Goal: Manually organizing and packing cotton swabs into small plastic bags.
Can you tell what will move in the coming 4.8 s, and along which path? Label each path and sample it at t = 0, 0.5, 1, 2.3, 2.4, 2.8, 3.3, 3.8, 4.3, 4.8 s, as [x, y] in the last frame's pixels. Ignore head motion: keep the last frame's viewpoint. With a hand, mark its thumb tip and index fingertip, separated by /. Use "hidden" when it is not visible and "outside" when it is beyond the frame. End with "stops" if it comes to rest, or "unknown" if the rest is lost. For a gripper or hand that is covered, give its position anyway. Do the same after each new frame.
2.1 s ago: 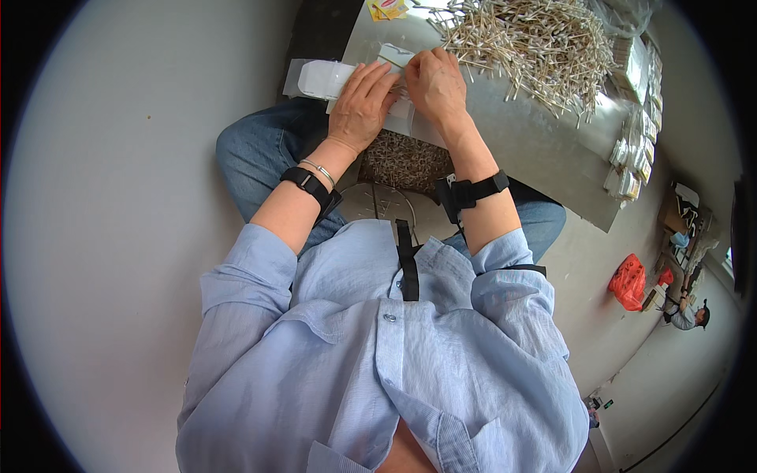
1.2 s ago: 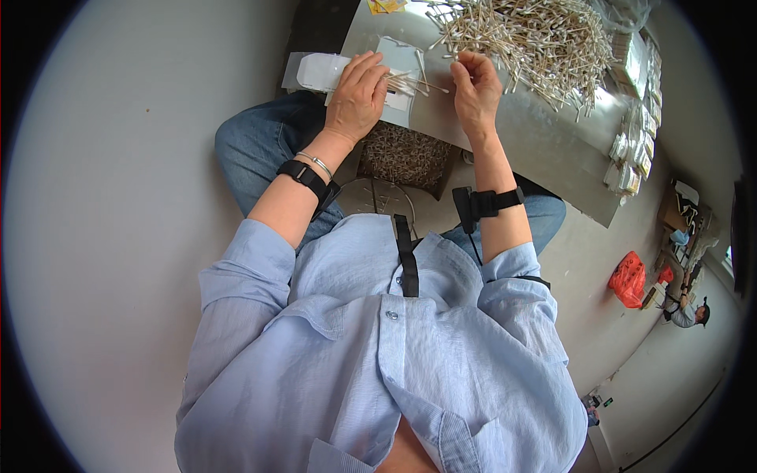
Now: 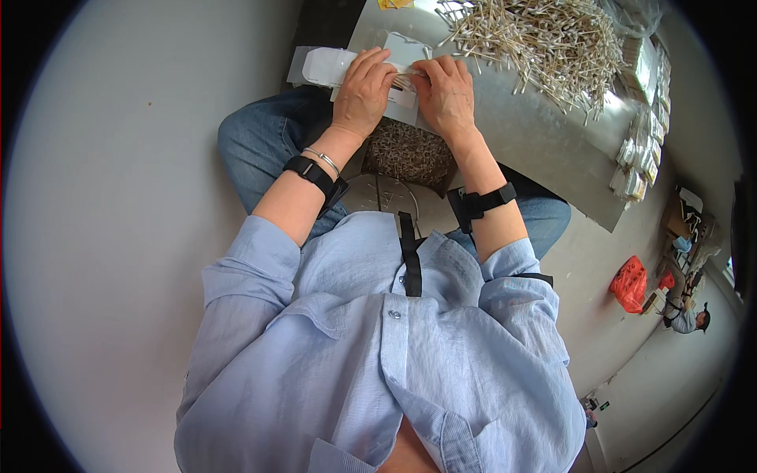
left hand: [395, 74]/[391, 69] [392, 68]/[385, 64] [395, 72]/[385, 66] [398, 76]/[391, 61] [398, 76]/[391, 63] [394, 93]/[401, 82] [394, 91]/[400, 69] [399, 97]/[401, 73] [400, 94]/[395, 56] [400, 94]/[395, 58]
right hand: [414, 79]/[416, 67] [410, 74]/[417, 71] [430, 70]/[430, 79] [429, 93]/[430, 86] [430, 93]/[430, 86] [429, 75]/[431, 72] [465, 67]/[469, 55] [438, 68]/[441, 64] [457, 85]/[458, 77] [422, 70]/[426, 67]

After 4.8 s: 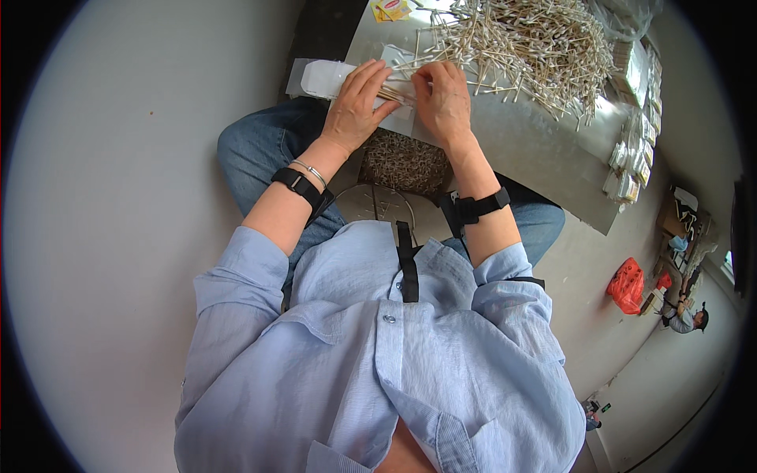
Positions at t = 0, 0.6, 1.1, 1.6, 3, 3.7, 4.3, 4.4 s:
bunch of wooden cotton swabs: [395, 92] [395, 93] [393, 94] [391, 92] [392, 87] [379, 86] stops
right hand: [416, 81]/[421, 78] [435, 103]/[434, 97] [461, 79]/[464, 74] [410, 88]/[412, 81] [409, 79]/[406, 74] [391, 111]/[401, 78] [374, 125]/[389, 81] [373, 120]/[390, 77]

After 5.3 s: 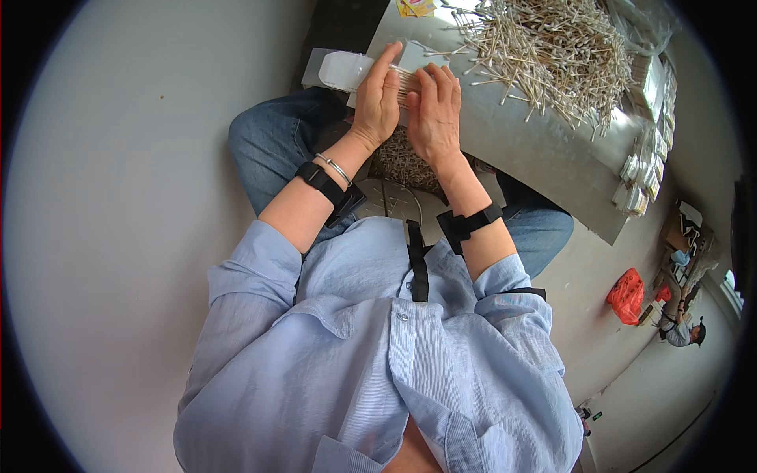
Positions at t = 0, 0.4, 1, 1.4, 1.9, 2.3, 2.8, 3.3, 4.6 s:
left hand: [394, 70]/[399, 46] [386, 65]/[401, 46] [375, 63]/[395, 45] stops
right hand: [412, 95]/[423, 69] [435, 78]/[435, 58] [425, 87]/[437, 59] [442, 58]/[445, 52] [402, 95]/[419, 61] [407, 96]/[422, 63] [452, 87]/[461, 62] [384, 114]/[424, 71] [378, 114]/[412, 66]

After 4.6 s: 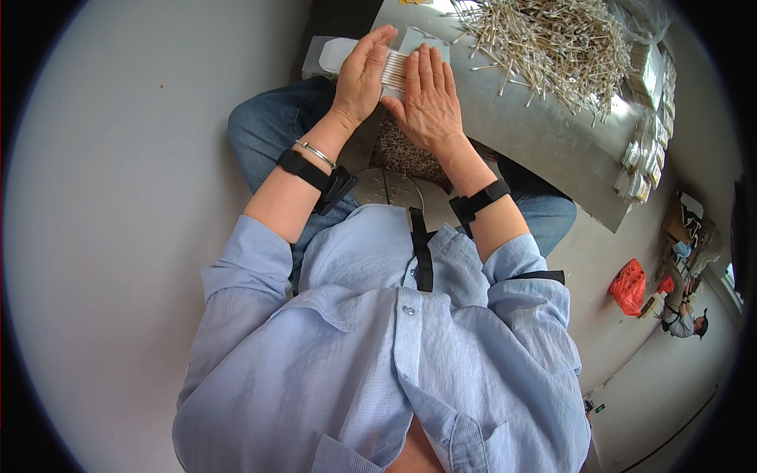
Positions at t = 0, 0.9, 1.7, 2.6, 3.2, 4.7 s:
bunch of wooden cotton swabs: [397, 71] [400, 68] [399, 66] [401, 66] [398, 62] [419, 79]
left hand: [378, 44]/[391, 31] [390, 112]/[403, 79] [397, 104]/[401, 72] [401, 99]/[402, 65] [404, 90]/[402, 56] [410, 62]/[411, 53]

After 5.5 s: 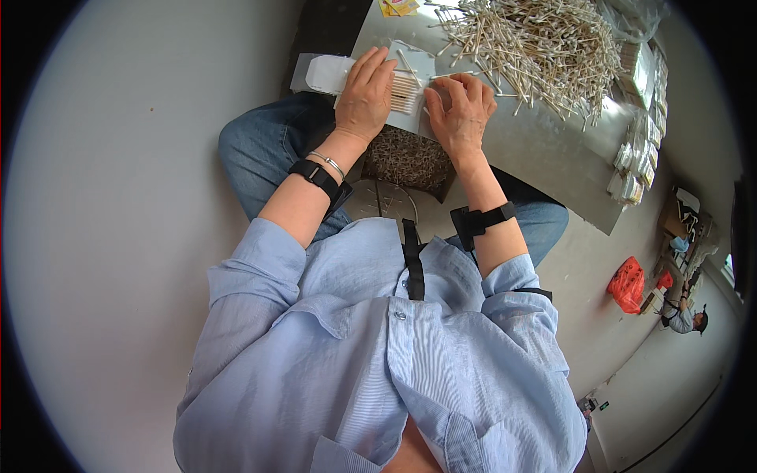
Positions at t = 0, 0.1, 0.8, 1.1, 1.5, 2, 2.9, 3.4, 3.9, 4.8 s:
left hand: [392, 77]/[393, 62] [393, 77]/[394, 64] [392, 76]/[393, 67] [391, 74]/[393, 60] [387, 72]/[392, 52] [380, 71]/[386, 50] [373, 74]/[385, 54] [385, 77]/[390, 62] [395, 74]/[394, 52] [399, 79]/[398, 64]
right hand: [429, 93]/[437, 82] [424, 95]/[435, 85] [438, 124]/[446, 117] [466, 86]/[468, 74] [417, 80]/[418, 58] [419, 83]/[410, 58] [425, 91]/[425, 82] [421, 89]/[422, 82] [434, 93]/[438, 89] [443, 69]/[446, 64]

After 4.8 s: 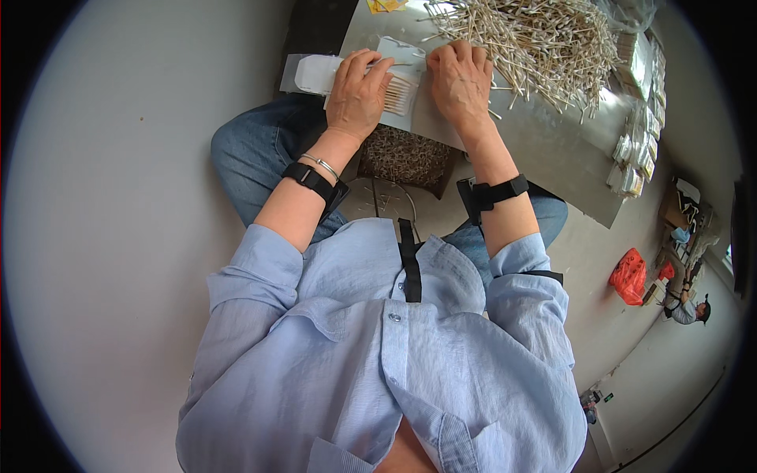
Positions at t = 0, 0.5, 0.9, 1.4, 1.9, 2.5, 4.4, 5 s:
bunch of wooden cotton swabs: [396, 95] [399, 93] [395, 92] [391, 91] [389, 87] [385, 89] [376, 80] [374, 80]
left hand: [389, 76]/[387, 60] [386, 73]/[388, 59] [385, 73]/[385, 59] [378, 74]/[376, 42] [374, 67]/[378, 44] [369, 63]/[378, 48] [370, 125]/[378, 88] [375, 120]/[378, 82]
right hand: [434, 64]/[437, 58] [436, 78]/[434, 68] [468, 87]/[467, 72] [425, 74]/[424, 51] [417, 72]/[412, 47] [370, 119]/[400, 72] [377, 112]/[399, 69] [379, 111]/[398, 69]

